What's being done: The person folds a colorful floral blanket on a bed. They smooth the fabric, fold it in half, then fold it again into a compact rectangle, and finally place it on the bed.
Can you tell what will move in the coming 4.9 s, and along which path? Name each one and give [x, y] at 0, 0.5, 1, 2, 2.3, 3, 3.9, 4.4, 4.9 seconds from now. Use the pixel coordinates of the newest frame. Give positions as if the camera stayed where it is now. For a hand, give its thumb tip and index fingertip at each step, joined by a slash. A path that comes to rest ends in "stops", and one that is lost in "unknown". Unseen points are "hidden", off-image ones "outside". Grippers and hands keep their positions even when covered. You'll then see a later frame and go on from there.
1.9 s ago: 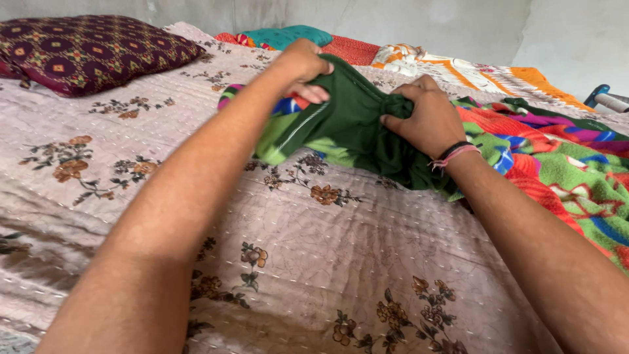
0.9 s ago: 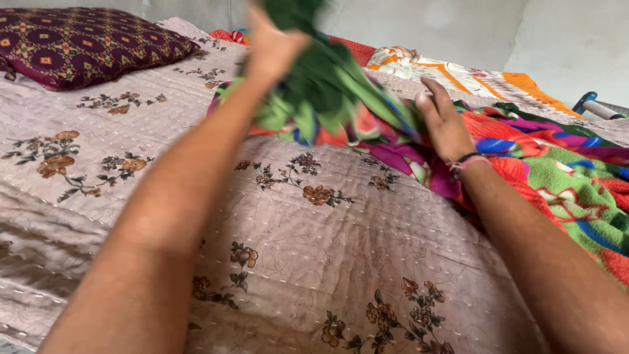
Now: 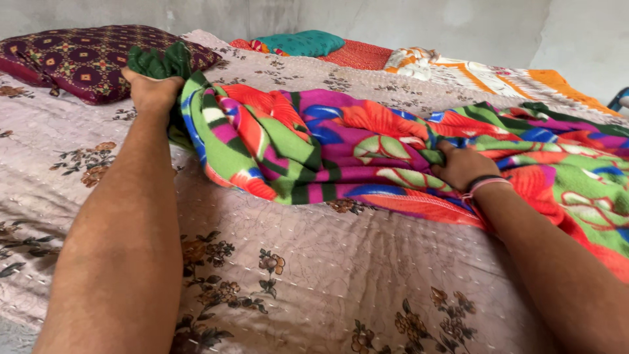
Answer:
colorful floral blanket: [423, 152] [433, 157] [517, 172] [489, 127] [460, 143] [494, 167] [498, 174] stops
left hand: [180, 82]/[129, 68] [184, 84]/[132, 68] [311, 101]/[284, 63] [251, 51]/[237, 28] [259, 97]/[231, 53] [240, 87]/[237, 84] [341, 105]/[339, 94] [441, 107]/[445, 99] unknown
right hand: [432, 169]/[441, 146] [453, 158]/[456, 147] [585, 147]/[592, 129] [547, 91]/[557, 89] [473, 149]/[471, 132] [559, 152]/[551, 115] [494, 165]/[482, 125] [483, 108]/[483, 82] [461, 125]/[463, 117]

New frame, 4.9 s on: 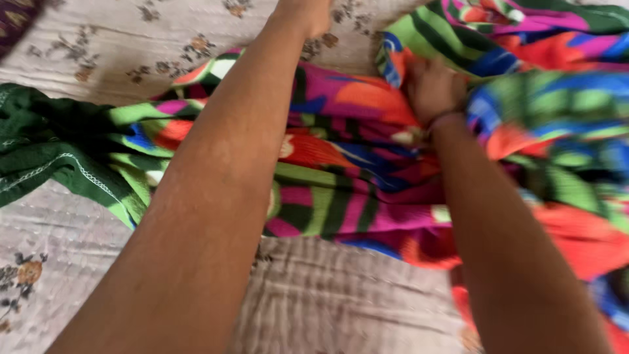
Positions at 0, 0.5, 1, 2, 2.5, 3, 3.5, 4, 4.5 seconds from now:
colorful floral blanket: [423, 162] [423, 162] [430, 198] [390, 33] [338, 128] [350, 226] outside outside [361, 74]
right hand: [410, 82]/[414, 67] [408, 224]/[412, 222] [399, 247]/[390, 253] outside outside [614, 173]/[595, 186] outside outside outside

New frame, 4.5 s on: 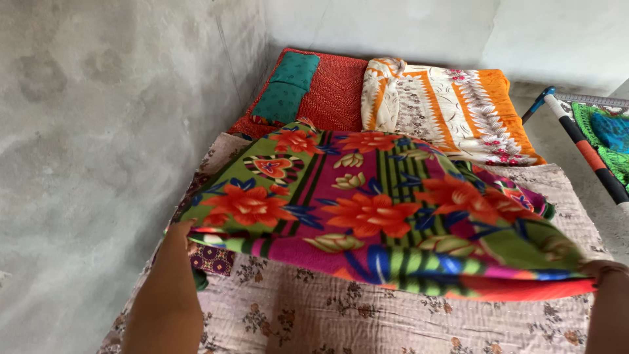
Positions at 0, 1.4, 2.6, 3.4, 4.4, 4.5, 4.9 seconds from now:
colorful floral blanket: [378, 206] [393, 233] [393, 233] [394, 223] [338, 213] [329, 217] [327, 232]
left hand: [194, 212]/[192, 224] [256, 199]/[247, 176] [222, 222]/[222, 213] [265, 229]/[269, 233] [226, 244]/[232, 245] [223, 252]/[228, 254] [203, 265]/[209, 271]
right hand: [557, 254]/[572, 256] [421, 185]/[422, 176] [276, 212]/[278, 203] [294, 199]/[302, 189] [241, 134]/[242, 129] [232, 140]/[232, 132] [242, 155]/[239, 141]

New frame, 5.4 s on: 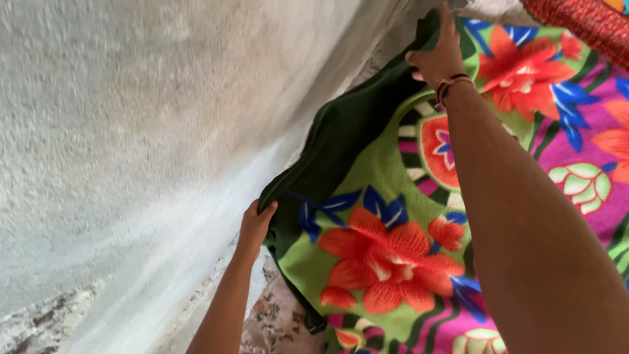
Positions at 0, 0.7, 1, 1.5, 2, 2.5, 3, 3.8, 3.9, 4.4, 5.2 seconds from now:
colorful floral blanket: [462, 216] [512, 221] [508, 223] [507, 243] [499, 237] [484, 226] [496, 234] [504, 242] [506, 253] [506, 176] [506, 176]
left hand: [277, 203]/[273, 203] [324, 227]/[320, 205] [290, 213]/[287, 213] [279, 185]/[272, 179] [302, 188]/[300, 183] [284, 170]/[282, 162] [310, 169]/[311, 149] [294, 284]/[303, 277] [301, 297]/[310, 284] outside/[528, 352] outside
right hand: [408, 59]/[435, 3] [392, 124]/[384, 112] [419, 169]/[420, 146] [444, 231]/[465, 205] [318, 247]/[312, 234] [449, 275]/[448, 274] [478, 301]/[472, 299] outside/[434, 353] outside outside outside

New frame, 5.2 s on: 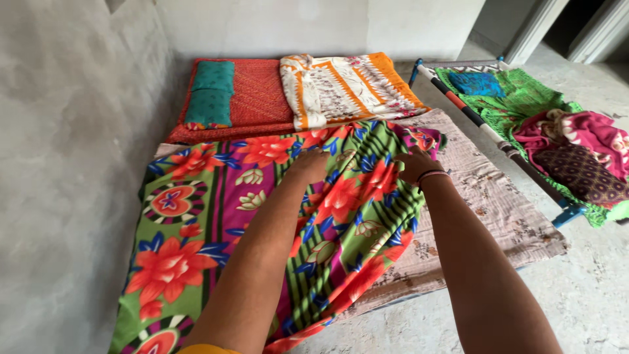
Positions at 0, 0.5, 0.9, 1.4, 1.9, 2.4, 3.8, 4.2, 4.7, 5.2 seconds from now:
colorful floral blanket: [270, 221] [270, 221] [270, 221] [270, 221] [270, 221] [270, 221] [270, 221] [270, 221] [270, 221] [403, 128]
left hand: [321, 169]/[327, 156] [352, 136]/[352, 126] [395, 127]/[392, 119] [457, 118]/[453, 108] [489, 100]/[484, 91] [535, 94]/[530, 83] [525, 91]/[511, 84] [502, 109]/[487, 107] [480, 154]/[469, 158] [463, 156]/[456, 158]
right hand: [401, 176]/[395, 159] [434, 146]/[426, 132] [465, 129]/[454, 116] [549, 109]/[535, 97] [591, 85]/[576, 72] [626, 82]/[612, 69] [564, 52]/[548, 47] [510, 60]/[498, 59] [461, 118]/[452, 119] [440, 138]/[433, 132]

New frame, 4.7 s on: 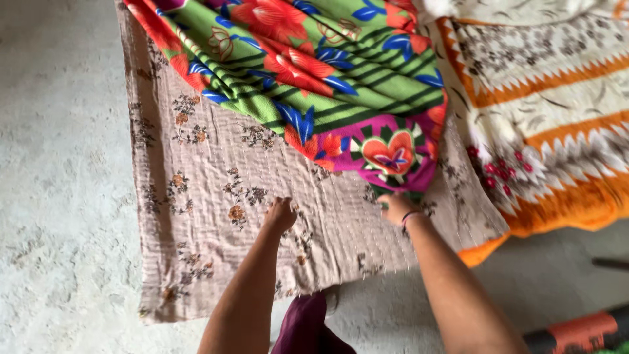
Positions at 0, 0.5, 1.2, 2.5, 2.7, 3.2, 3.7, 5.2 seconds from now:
colorful floral blanket: [300, 54] [289, 57] [273, 97] [216, 122] [222, 115] [204, 117] [218, 106] [205, 139]
left hand: [292, 215]/[290, 198] [294, 192]/[286, 174] [316, 191]/[321, 187] [308, 209]/[311, 210] [296, 202]/[298, 200] [264, 210]/[274, 198] [259, 221]/[272, 202] [104, 271]/[59, 261]
right hand: [382, 214]/[378, 198] [353, 188]/[359, 171] [340, 202]/[337, 189] [339, 193]/[323, 195] [350, 177]/[330, 173] [341, 184]/[325, 181] [356, 175]/[349, 164] [376, 183]/[378, 166]

